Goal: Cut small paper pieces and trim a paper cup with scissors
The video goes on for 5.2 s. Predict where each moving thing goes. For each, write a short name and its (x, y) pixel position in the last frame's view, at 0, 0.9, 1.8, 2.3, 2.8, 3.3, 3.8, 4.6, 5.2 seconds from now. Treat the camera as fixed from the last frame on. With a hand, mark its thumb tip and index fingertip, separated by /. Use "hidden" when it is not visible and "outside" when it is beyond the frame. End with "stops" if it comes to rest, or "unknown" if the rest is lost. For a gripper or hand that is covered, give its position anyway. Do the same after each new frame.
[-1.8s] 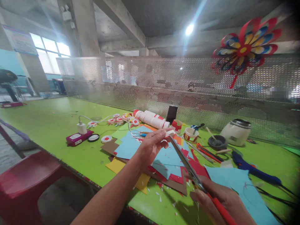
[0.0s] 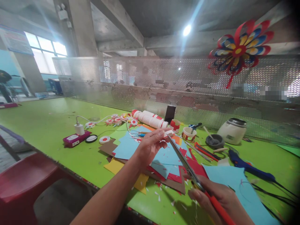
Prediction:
large scissors with red and yellow handles: (196, 181) (196, 179) (194, 175) (195, 173) (196, 174) (195, 172) (192, 169) stops
white paper cup base: (168, 134) (164, 133) (164, 132) (165, 134) (166, 136) (163, 134) (162, 135) (161, 136) (168, 140)
left hand: (164, 133)/(171, 130) (158, 129)/(167, 129) (160, 130)/(167, 130) (161, 131)/(168, 133) (161, 132)/(169, 136) (158, 129)/(166, 131) (157, 130)/(166, 132) (157, 130)/(166, 133) (163, 131)/(173, 135)
right hand: (190, 188)/(182, 179) (193, 189)/(184, 178) (193, 186)/(200, 206) (197, 183)/(202, 212) (196, 183)/(200, 209) (196, 179)/(201, 207) (192, 175)/(186, 185) (192, 173)/(198, 200) (194, 171)/(185, 181)

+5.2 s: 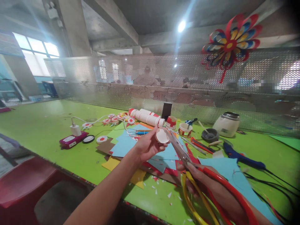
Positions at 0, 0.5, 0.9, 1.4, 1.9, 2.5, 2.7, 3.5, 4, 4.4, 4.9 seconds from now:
large scissors with red and yellow handles: (186, 161) (189, 158) (185, 159) (183, 161) (184, 162) (184, 162) (186, 163) (188, 167) stops
white paper cup base: (163, 136) (156, 128) (152, 127) (152, 129) (152, 129) (153, 129) (154, 131) (160, 133) stops
left hand: (157, 127)/(168, 130) (151, 122)/(161, 125) (146, 120)/(156, 126) (146, 121)/(155, 126) (146, 122)/(155, 127) (148, 121)/(156, 126) (150, 122)/(158, 126) (157, 128)/(165, 125) (158, 130)/(167, 129) stops
right hand: (187, 163)/(179, 173) (192, 160)/(180, 167) (191, 160)/(178, 171) (186, 162)/(183, 184) (186, 162)/(182, 185) (186, 163)/(191, 194) (188, 163)/(194, 194) (187, 175)/(178, 179) (188, 176)/(189, 195) (189, 174)/(186, 192) (188, 174)/(198, 201)

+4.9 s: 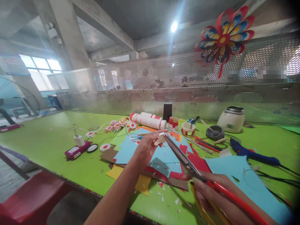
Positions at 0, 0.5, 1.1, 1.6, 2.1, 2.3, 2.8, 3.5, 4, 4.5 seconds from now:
large scissors with red and yellow handles: (192, 171) (192, 171) (193, 171) (193, 172) (193, 171) (194, 171) (195, 176) (198, 172) (199, 173) (200, 174)
white paper cup base: (160, 139) (160, 139) (161, 139) (161, 139) (162, 138) (163, 137) (163, 133) stops
left hand: (158, 135)/(167, 131) (159, 134)/(168, 132) (160, 135)/(168, 131) (160, 135)/(168, 132) (161, 136)/(167, 130) (162, 136)/(168, 130) (166, 139)/(165, 128) stops
right hand: (191, 179)/(205, 208) (195, 175)/(188, 187) (196, 176)/(186, 184) (193, 175)/(185, 186) (194, 174)/(188, 190) (193, 175)/(192, 196) (187, 183)/(181, 178) (197, 180)/(192, 165) (196, 181)/(192, 165) (200, 184)/(191, 168)

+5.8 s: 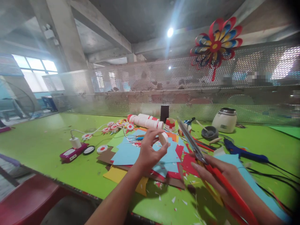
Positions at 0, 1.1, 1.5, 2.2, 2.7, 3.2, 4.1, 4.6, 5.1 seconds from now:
large scissors with red and yellow handles: (200, 156) (214, 173) (216, 179) (200, 177) (202, 168) (196, 169) hidden hidden hidden
white paper cup base: (164, 139) (186, 161) (186, 162) (154, 136) (160, 143) (167, 151) (177, 160) (179, 162) (180, 159)
left hand: (169, 146)/(167, 133) (190, 172)/(191, 156) (190, 171)/(192, 157) (151, 134)/(152, 132) (156, 140)/(160, 137) (164, 148)/(170, 140) (182, 166)/(187, 159) (180, 163)/(186, 156) (175, 153)/(183, 150)
right hand: (194, 163)/(189, 157) (196, 163)/(191, 150) (195, 166)/(189, 150) (190, 160)/(190, 154) (195, 158)/(195, 152) (193, 154)/(193, 148) (179, 172)/(179, 177) (182, 168)/(182, 168) (191, 160)/(187, 157)

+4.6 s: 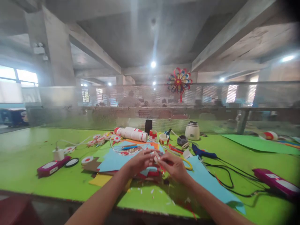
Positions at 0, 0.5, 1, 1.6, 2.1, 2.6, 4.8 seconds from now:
large scissors with red and yellow handles: (178, 160) (178, 160) (178, 160) (178, 160) (178, 160) (178, 160) (168, 165)
left hand: (156, 156)/(160, 153) (153, 151)/(159, 149) (152, 151)/(155, 149) (156, 159)/(156, 147) (157, 163)/(162, 156) (159, 163)/(162, 158) unknown
right hand: (158, 161)/(158, 163) (163, 154)/(162, 154) (163, 154)/(163, 154) (163, 156)/(163, 154) (160, 163)/(161, 164) (161, 160)/(162, 158) (171, 152)/(171, 150)

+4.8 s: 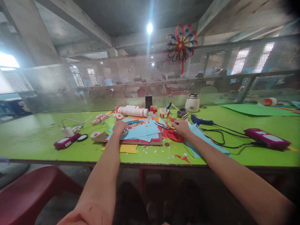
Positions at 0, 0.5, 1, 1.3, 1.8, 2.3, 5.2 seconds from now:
large scissors with red and yellow handles: (168, 128) (168, 128) (169, 128) (168, 128) (168, 128) (166, 128) (173, 120)
small red paper piece: hidden hidden hidden (130, 121) (138, 121) (145, 121) (149, 122)

